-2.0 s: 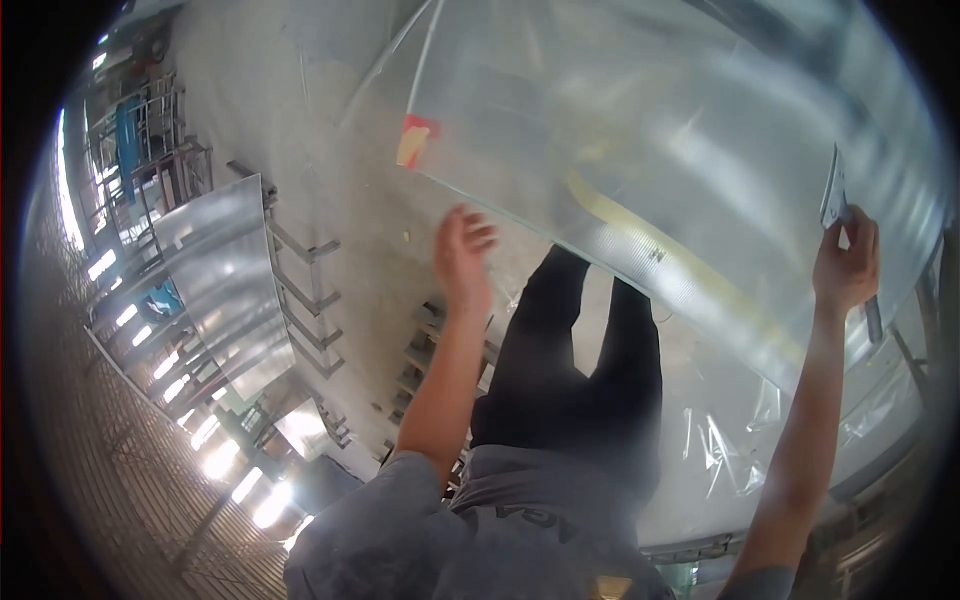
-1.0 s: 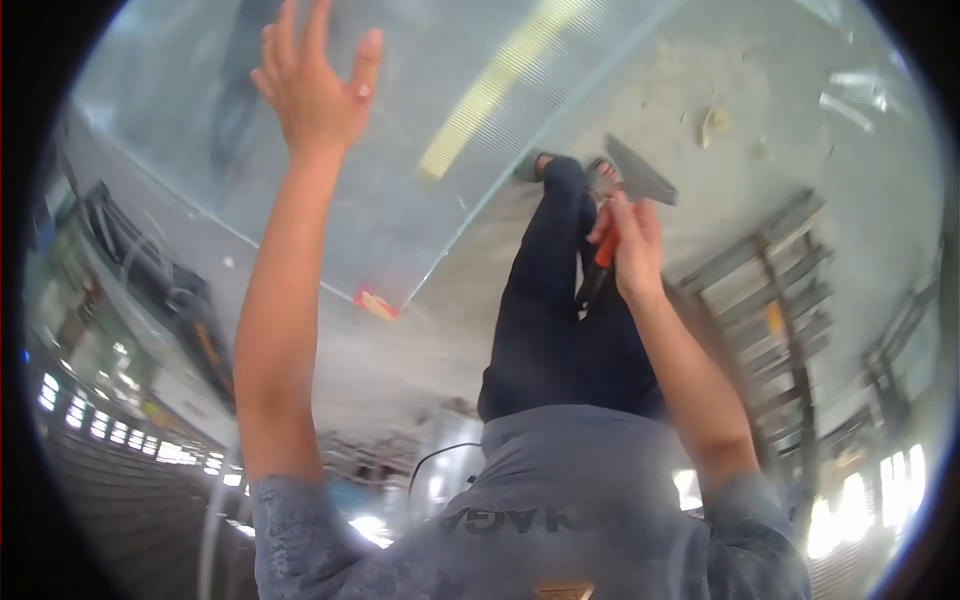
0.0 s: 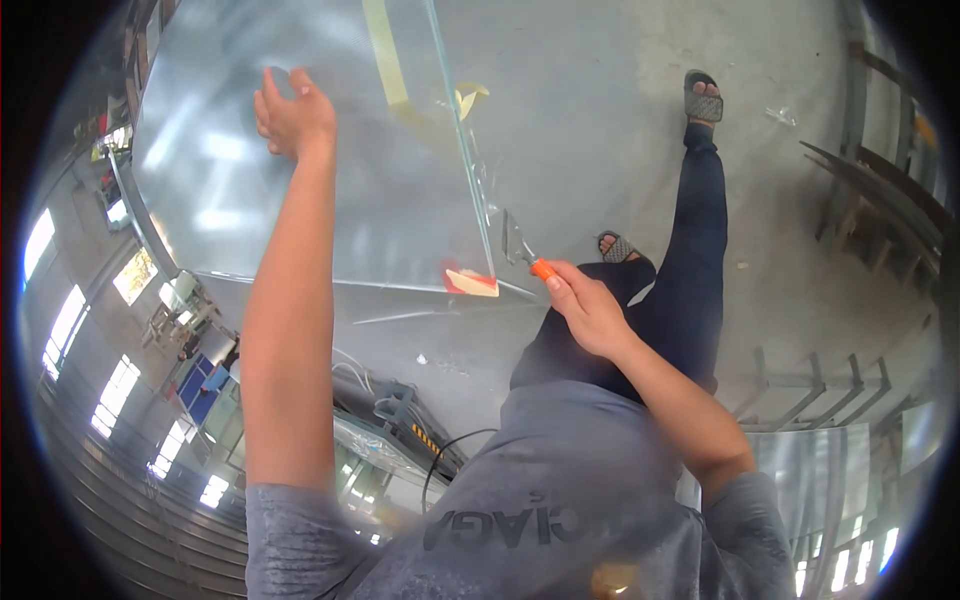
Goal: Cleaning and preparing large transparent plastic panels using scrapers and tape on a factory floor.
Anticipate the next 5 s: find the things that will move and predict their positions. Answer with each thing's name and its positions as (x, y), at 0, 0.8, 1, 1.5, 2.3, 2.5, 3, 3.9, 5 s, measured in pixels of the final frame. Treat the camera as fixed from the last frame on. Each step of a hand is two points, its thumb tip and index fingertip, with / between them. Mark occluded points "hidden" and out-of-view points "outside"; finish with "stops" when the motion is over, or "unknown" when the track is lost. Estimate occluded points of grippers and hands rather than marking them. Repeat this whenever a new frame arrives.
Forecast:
scraper with orange and black handle: (542, 270) (538, 278) (538, 281) (538, 263) (536, 207) (538, 171) (536, 187) (523, 141) outside
long strip of clear plastic film: (487, 202) (506, 235) (508, 237) (508, 232) (517, 190) (530, 145) (514, 147) (510, 108) outside
right hand: (552, 283)/(542, 268) (541, 290)/(541, 273) (540, 289)/(542, 272) (538, 270)/(539, 260) (533, 204)/(534, 199) (533, 175)/(537, 175) (532, 185)/(541, 189) (520, 140)/(526, 151) outside

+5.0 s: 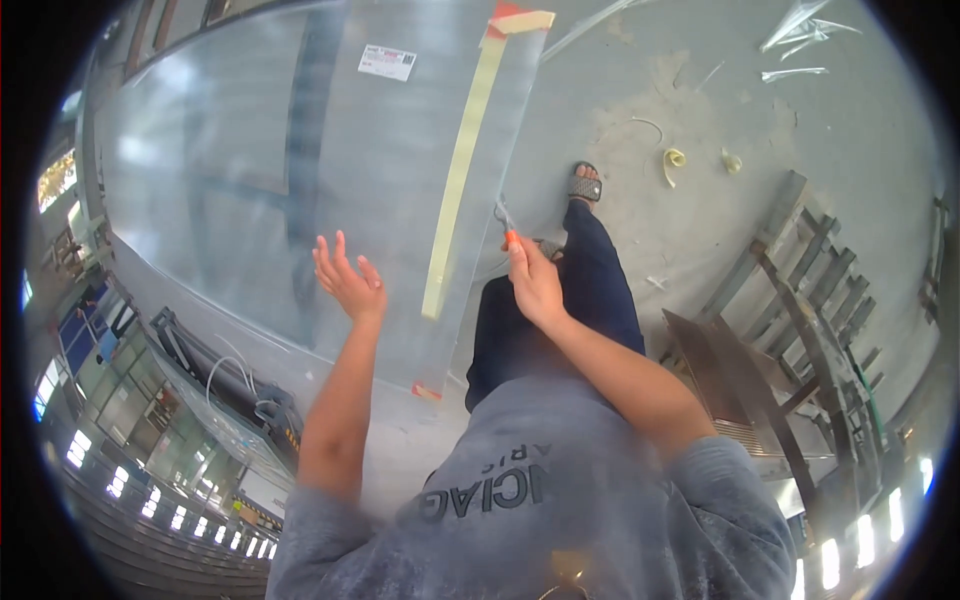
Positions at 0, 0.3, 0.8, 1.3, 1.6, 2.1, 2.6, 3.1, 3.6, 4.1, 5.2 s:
scraper with orange and black handle: (511, 238) (506, 239) (523, 234) (576, 82) outside (593, 28) (624, 10) (556, 125) (666, 63) (542, 39) (530, 39)
long strip of clear plastic film: (502, 225) (484, 252) (505, 258) (583, 100) outside hidden hidden hidden hidden hidden hidden
left hand: (361, 247)/(336, 226) (384, 192)/(351, 173) (388, 211)/(354, 190) (388, 215)/(355, 193) stops
right hand: (517, 241)/(511, 245) (509, 244)/(503, 248) (520, 241)/(516, 244) (570, 95)/(562, 113) outside (565, 30)/(566, 38) outside/(603, 5) (562, 95)/(535, 119) (698, 30)/(667, 20) (527, 35)/(538, 27) (531, 43)/(526, 28)

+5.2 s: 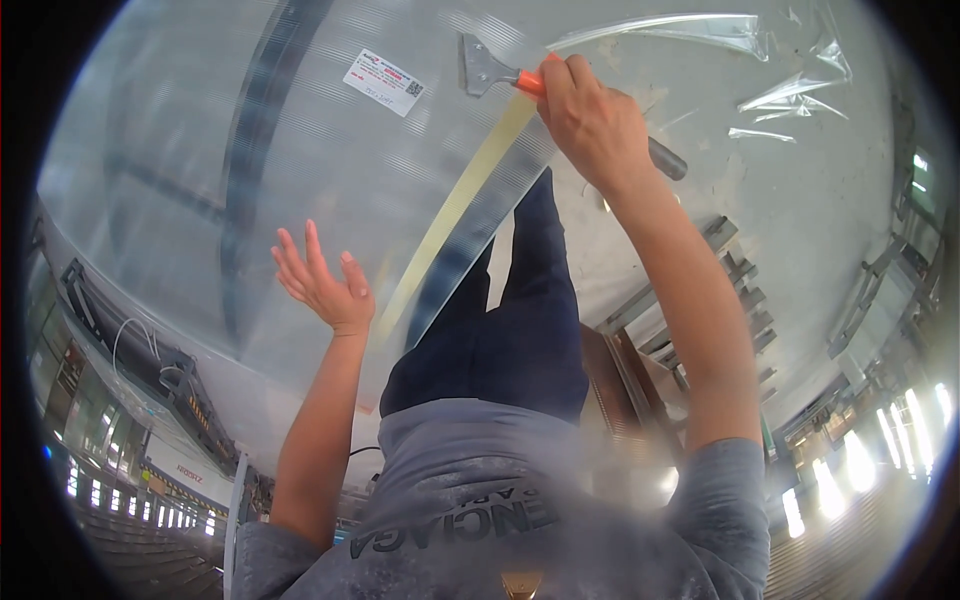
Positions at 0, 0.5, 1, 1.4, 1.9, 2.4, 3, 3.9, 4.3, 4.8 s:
scraper with orange and black handle: (552, 93) (573, 99) (657, 76) (625, 40) (601, 8) (599, 8) outside (589, 31) (595, 45) (615, 61)
right hand: (551, 97)/(554, 79) (550, 90)/(564, 81) (639, 60)/(628, 53) (584, 47)/(599, 53) (542, 38)/(589, 26) (538, 50)/(581, 22) (538, 52)/(581, 20) (560, 72)/(541, 62) (564, 80)/(551, 69) (571, 83)/(560, 68)

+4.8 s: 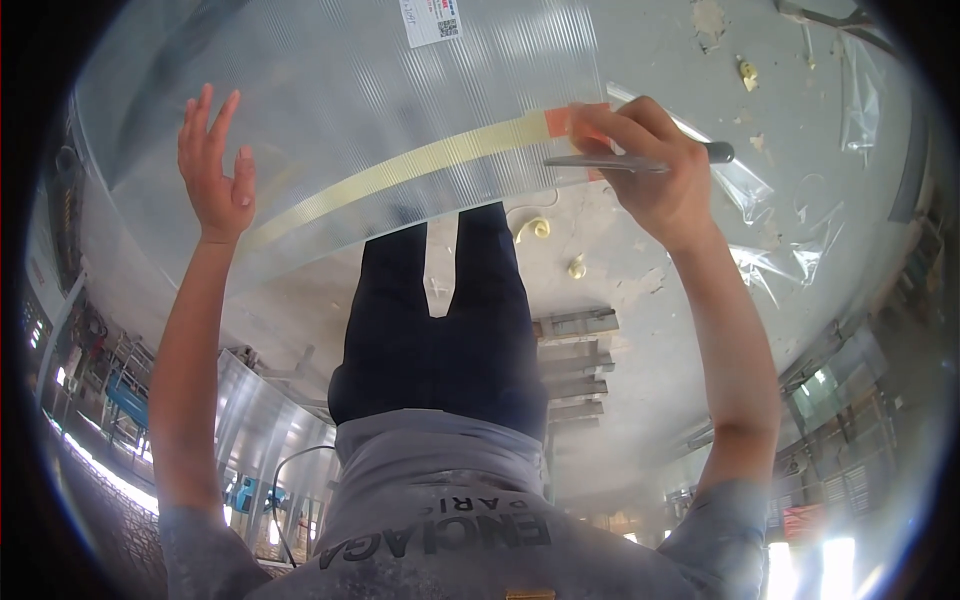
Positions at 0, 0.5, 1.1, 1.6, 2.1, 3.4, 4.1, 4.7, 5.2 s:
scraper with orange and black handle: (653, 159) (654, 200) (632, 173) (661, 226) (615, 203) (582, 217) (573, 184) (576, 122) (500, 12)
short piece of beige masking tape: (591, 142) (589, 158) (585, 150) (621, 193) (633, 149) hidden hidden hidden hidden
right hand: (594, 142)/(599, 124) (610, 178)/(611, 166) (583, 163)/(597, 138) (631, 202)/(634, 206) (644, 149)/(645, 155) (600, 117)/(561, 143) (598, 96)/(554, 102) (610, 48)/(535, 42) outside

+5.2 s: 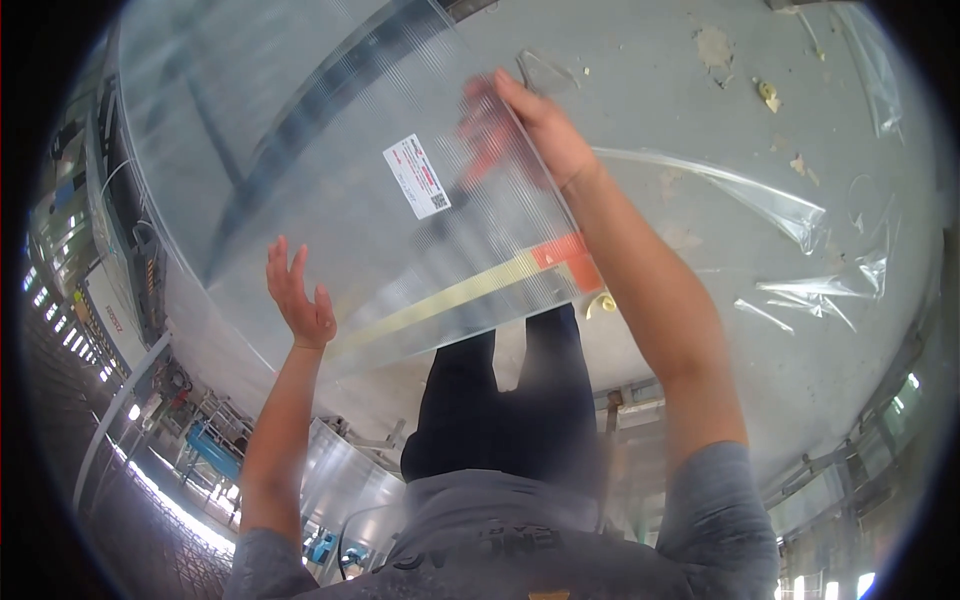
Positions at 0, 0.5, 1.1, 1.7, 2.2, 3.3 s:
scraper with orange and black handle: (487, 153) (513, 160) (532, 165) (521, 197) (524, 189) (623, 365)
right hand: (498, 70)/(458, 93) (517, 77)/(482, 96) (526, 93)/(494, 127) (517, 139)/(461, 172) (516, 132)/(498, 141) (673, 324)/(635, 320)

